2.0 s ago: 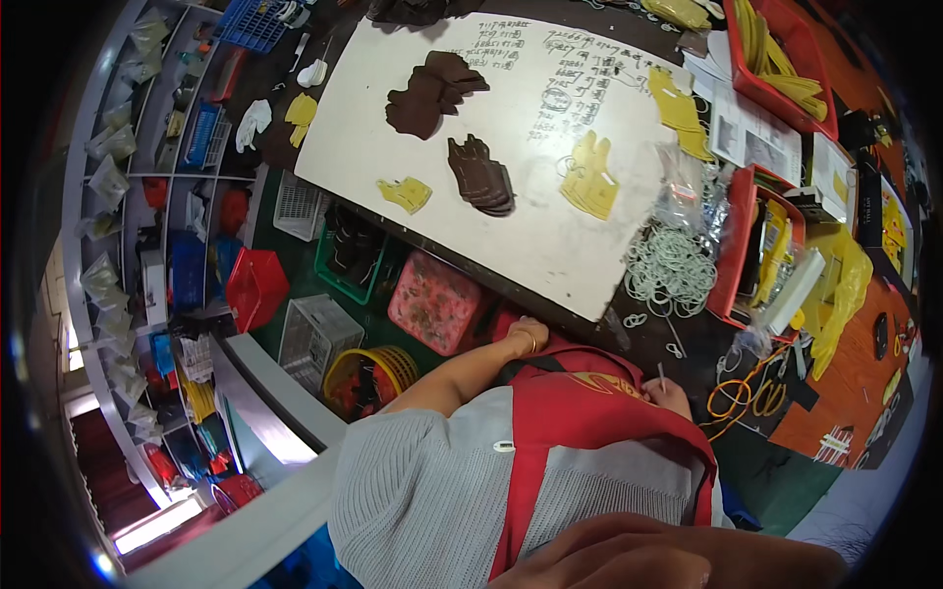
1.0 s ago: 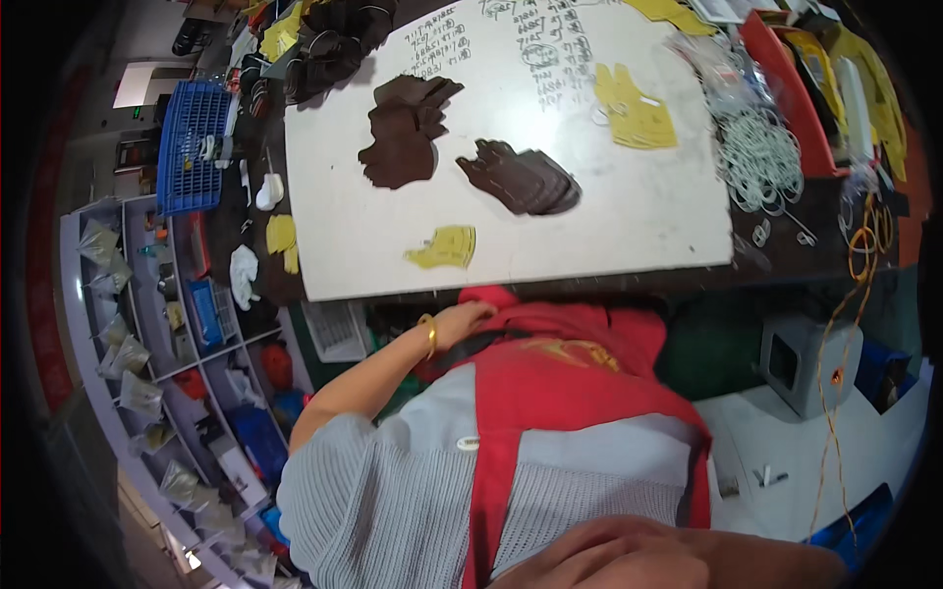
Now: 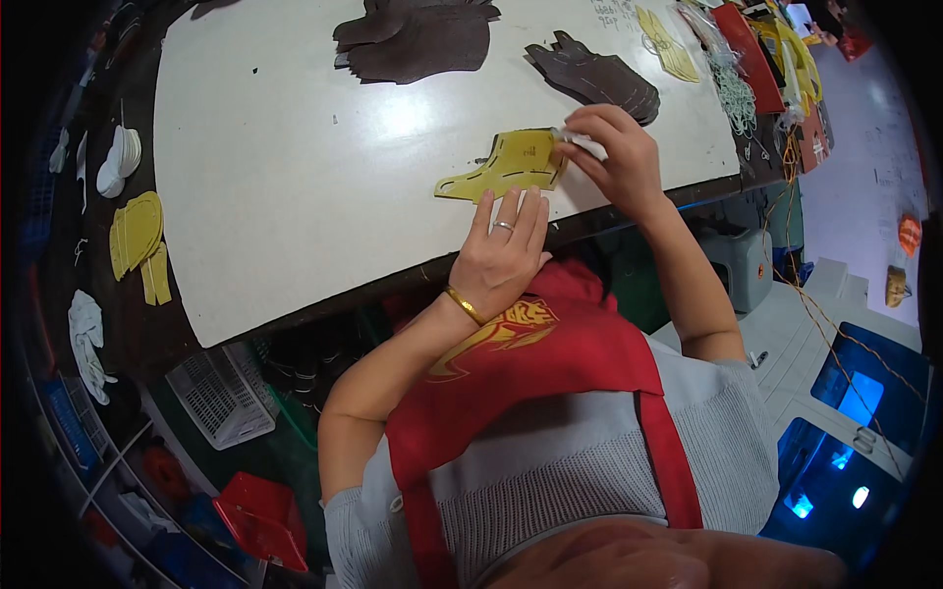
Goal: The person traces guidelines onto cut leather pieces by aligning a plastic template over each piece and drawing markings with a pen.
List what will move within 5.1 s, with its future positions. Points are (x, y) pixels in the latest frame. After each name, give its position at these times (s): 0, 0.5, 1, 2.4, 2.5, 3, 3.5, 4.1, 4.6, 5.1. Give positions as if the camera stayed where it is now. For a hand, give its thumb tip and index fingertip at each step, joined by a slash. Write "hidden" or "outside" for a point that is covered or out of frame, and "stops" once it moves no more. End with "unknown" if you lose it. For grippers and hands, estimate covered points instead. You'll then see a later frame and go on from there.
yellow plastic template: (511, 165) (506, 164) (500, 166) (490, 170) (489, 170) (490, 166) (499, 165) (524, 148) (561, 122) (503, 163)
thin white marking pen: (584, 143) (552, 132) (535, 135) (553, 132) (545, 149) (550, 161) (559, 146) (569, 129) (556, 126) (544, 123)
left hand: (542, 255)/(541, 204) (545, 259)/(535, 202) (558, 258)/(531, 192) (558, 255)/(531, 187) (557, 256)/(531, 189) (555, 258)/(531, 192) (555, 259)/(527, 187) (508, 194)/(513, 173) (522, 235)/(522, 184) (538, 247)/(503, 190)
right hand: (562, 144)/(572, 128) (536, 137)/(534, 123) (525, 140)/(530, 127) (517, 154)/(519, 150) (512, 168)/(514, 160) (517, 168)/(526, 155) (541, 137)/(557, 139) (551, 141)/(547, 130) (598, 97)/(588, 94) (524, 132)/(523, 129)

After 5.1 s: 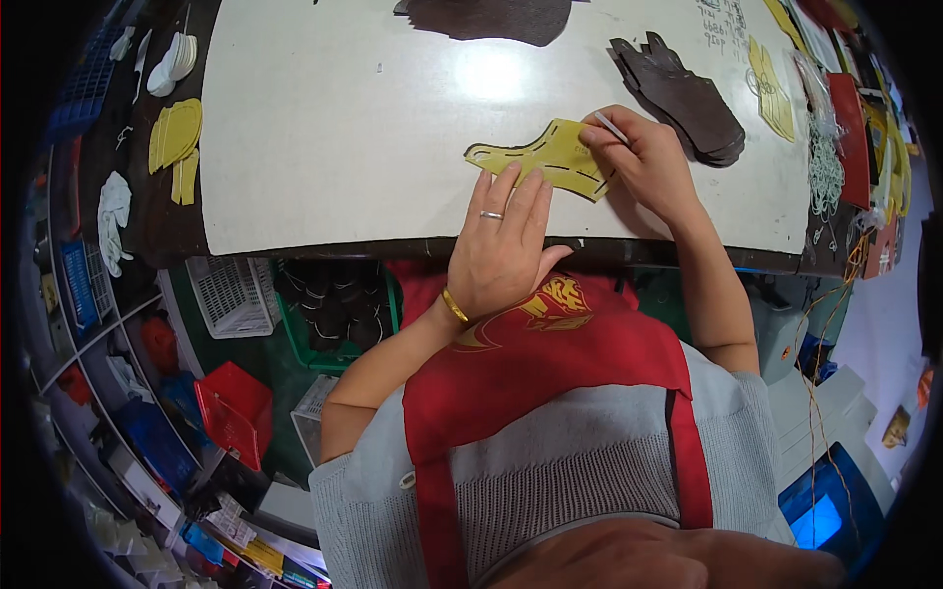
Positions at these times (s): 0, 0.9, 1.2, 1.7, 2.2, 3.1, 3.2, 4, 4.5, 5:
yellow plastic template: (551, 158) (554, 156) (554, 155) (485, 154) (556, 157) (559, 151) (560, 151) (598, 133) (578, 141) (550, 149)
thin white marking pen: (611, 128) (620, 126) (606, 128) (541, 122) (631, 117) (659, 184) (673, 156) (668, 131) (665, 116) (603, 106)
left hand: (563, 255)/(543, 186) (531, 205)/(559, 177) (545, 211)/(564, 177) (570, 251)/(562, 182) (572, 250)/(568, 184) (568, 249)/(578, 182) (568, 250)/(579, 181) (549, 163)/(562, 140) (550, 241)/(557, 185) (559, 249)/(540, 178)
right hand: (585, 132)/(588, 127) (601, 138)/(605, 132) (598, 137)/(606, 129) (497, 137)/(508, 139) (568, 124)/(576, 123) (628, 157)/(638, 164) (636, 141)/(644, 147) (649, 126)/(644, 113) (638, 108)/(632, 108) (581, 114)/(586, 109)

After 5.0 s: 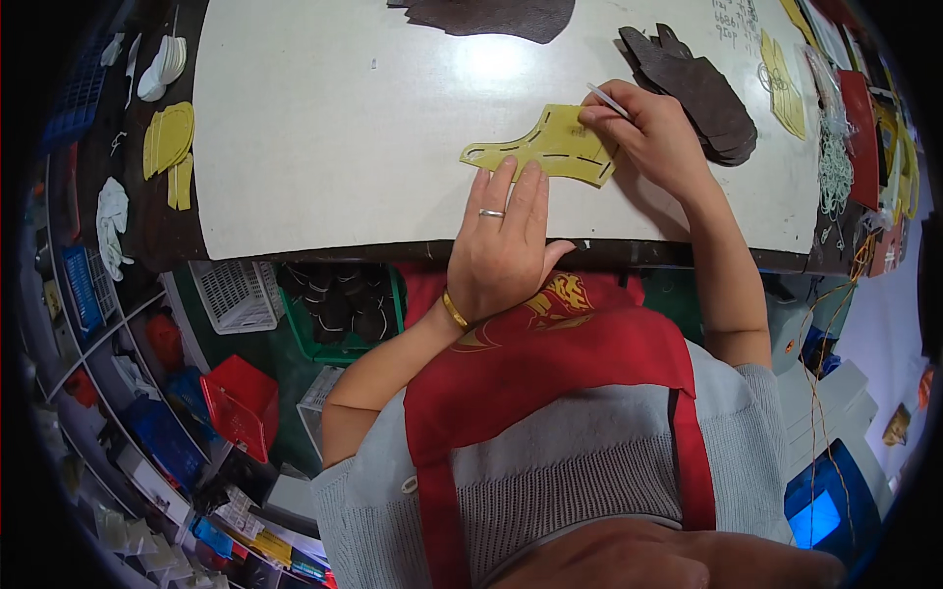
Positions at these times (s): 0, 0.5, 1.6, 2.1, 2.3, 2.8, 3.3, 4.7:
yellow plastic template: (553, 147) (553, 144) (551, 141) (554, 142) (552, 144) (549, 140) (717, 77) (544, 144)
thin white marking pen: (609, 102) (619, 102) (613, 84) (689, 135) (662, 125) hidden hidden (611, 122)
left hand: (563, 249)/(542, 178) (544, 204)/(565, 169) (585, 244)/(576, 168) (582, 248)/(577, 173) (577, 247)/(568, 173) (538, 180)/(554, 159) (530, 154)/(538, 119) (554, 226)/(561, 170)
right hand: (585, 111)/(590, 104) (604, 116)/(606, 110) (568, 97)/(576, 92) (629, 132)/(639, 138) (625, 113)/(636, 122) (579, 118)/(586, 106) (776, 103)/(765, 94) (591, 122)/(602, 116)

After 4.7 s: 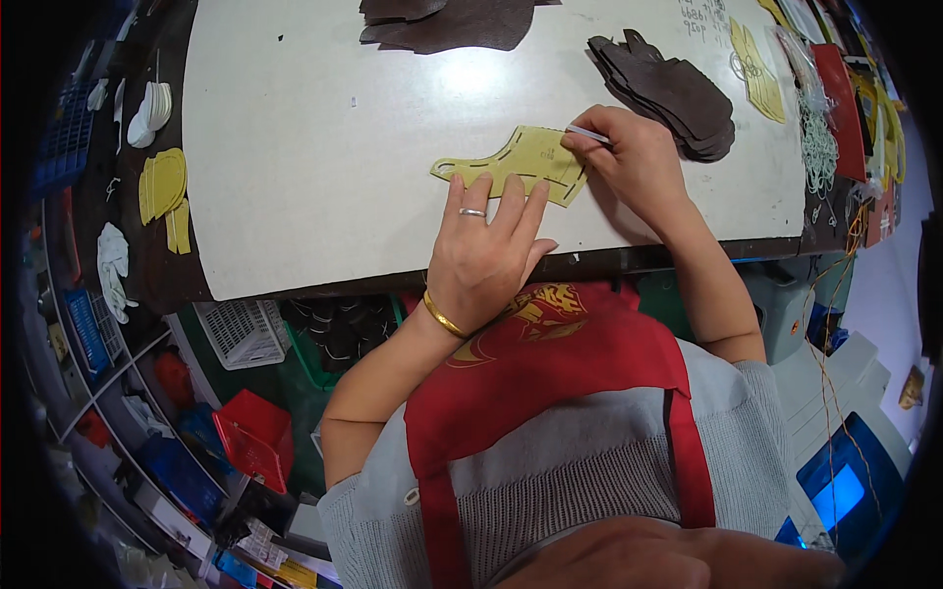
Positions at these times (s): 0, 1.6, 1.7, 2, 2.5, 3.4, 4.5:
yellow plastic template: (525, 163) (521, 165) (523, 165) (525, 162) (683, 79) (526, 160) (451, 173)
thin white marking pen: (588, 134) (632, 141) (630, 145) (595, 106) (756, 96) (591, 116) (493, 149)
left hand: (542, 243)/(542, 188) (548, 253)/(543, 190) (547, 253)/(542, 190) (541, 234)/(542, 184) (498, 90)/(489, 59) (539, 247)/(516, 189) (563, 249)/(549, 188)
right hand: (568, 137)/(579, 129) (597, 136)/(606, 145) (595, 140)/(605, 149) (594, 123)/(590, 123) (728, 89)/(728, 82) (567, 121)/(571, 112) (462, 166)/(478, 155)

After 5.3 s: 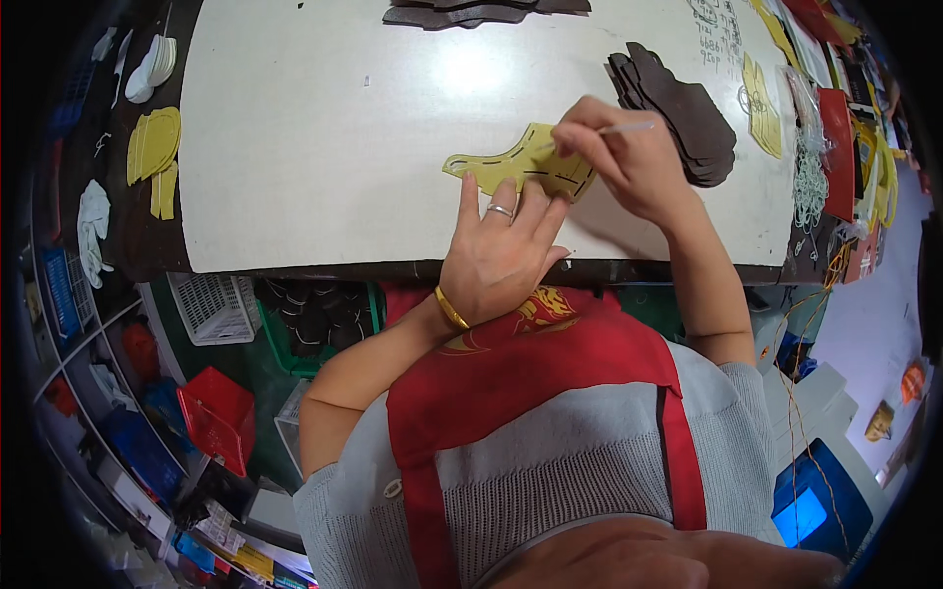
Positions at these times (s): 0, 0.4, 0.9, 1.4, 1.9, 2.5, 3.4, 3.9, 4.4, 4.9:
yellow plastic template: (530, 162) (535, 169) (517, 152) (670, 101) (764, 167) (746, 164) (672, 132) (691, 135) (556, 184) (548, 187)
thin white marking pen: (613, 130) (660, 169) hidden hidden hidden hidden (747, 157) (759, 172) (627, 152) (606, 166)
stack of marked brown leather pieces: (678, 112) (678, 112) (678, 112) (678, 112) (709, 136) (712, 106) stops
pile of unmarked brown leather pieces: (480, 12) (480, 12) (480, 12) (480, 12) (480, 12) outside (520, 53) stops
gray-brown leather piece: hidden hidden hidden hidden hidden hidden (542, 58) (530, 36) hidden hidden
gray-brown leather piece: hidden hidden hidden hidden hidden hidden (553, 109) (520, 95) stops
left hand: (557, 254)/(561, 196) (555, 260)/(562, 203) (528, 232)/(541, 189) (578, 170)/(624, 151) (639, 132)/(723, 108) (510, 76)/(517, 20) (519, 124)/(534, 87) (474, 59)/(494, 47) (543, 267)/(553, 225) (543, 263)/(538, 212)
right hand: (551, 132)/(562, 130) (602, 159)/(614, 160) (566, 123)/(570, 118) (703, 112)/(696, 109) (784, 194)/(769, 187) (773, 192)/(768, 178) (721, 144)/(710, 131) (738, 154)/(727, 137) (604, 159)/(593, 150) (590, 166)/(590, 153)

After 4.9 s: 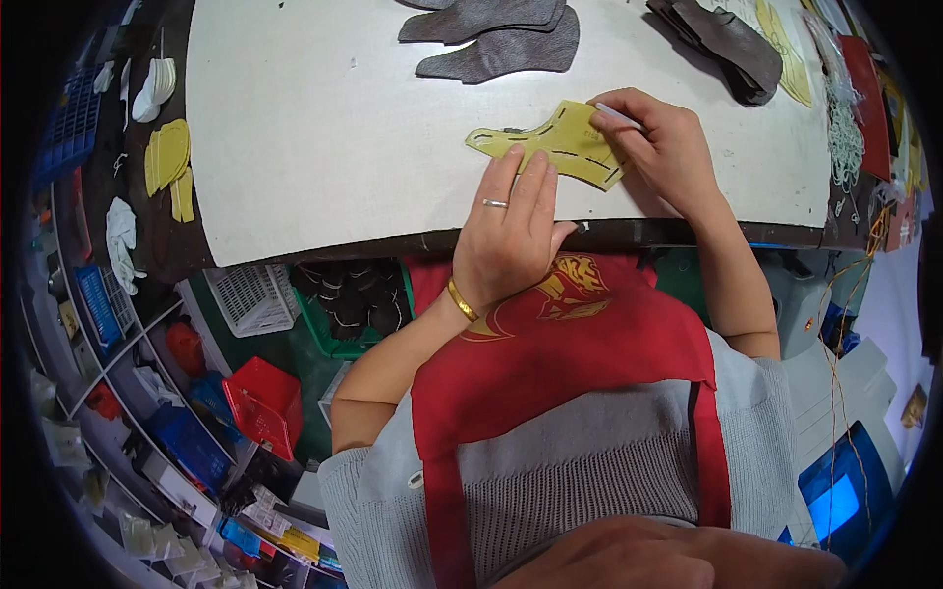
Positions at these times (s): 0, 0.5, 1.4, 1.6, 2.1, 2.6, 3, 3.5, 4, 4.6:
yellow plastic template: (557, 144) (562, 141) (566, 140) (548, 141) (560, 142) (574, 138) (727, 44) (553, 132) (555, 129) (547, 128)
thin white marking pen: (617, 116) (630, 125) (637, 74) (625, 146) (631, 131) (636, 119) (627, 104) (615, 85) (624, 71) (648, 47)
gray-brown leather piece: hidden hidden hidden hidden hidden (614, 181) (675, 108) (736, 31) stops
gray-brown leather piece: (513, 53) (513, 53) (513, 53) (513, 53) (513, 53) (513, 53) (564, 120) (540, 108) hidden hidden
left hand: (561, 225)/(548, 171) (558, 209)/(576, 166) (579, 233)/(581, 170) (578, 235)/(580, 174) (577, 231)/(577, 168) (556, 174)/(564, 150) (557, 193)/(563, 139) (563, 232)/(538, 161) (557, 217)/(538, 154) (575, 231)/(569, 164)
right hand: (598, 117)/(599, 104) (612, 124)/(620, 112) (579, 86)/(590, 80) (581, 142)/(591, 140) (611, 170)/(627, 170) (620, 120)/(624, 101) (763, 60)/(757, 49) (595, 100)/(592, 94) (599, 96)/(605, 87) (571, 68)/(572, 65)

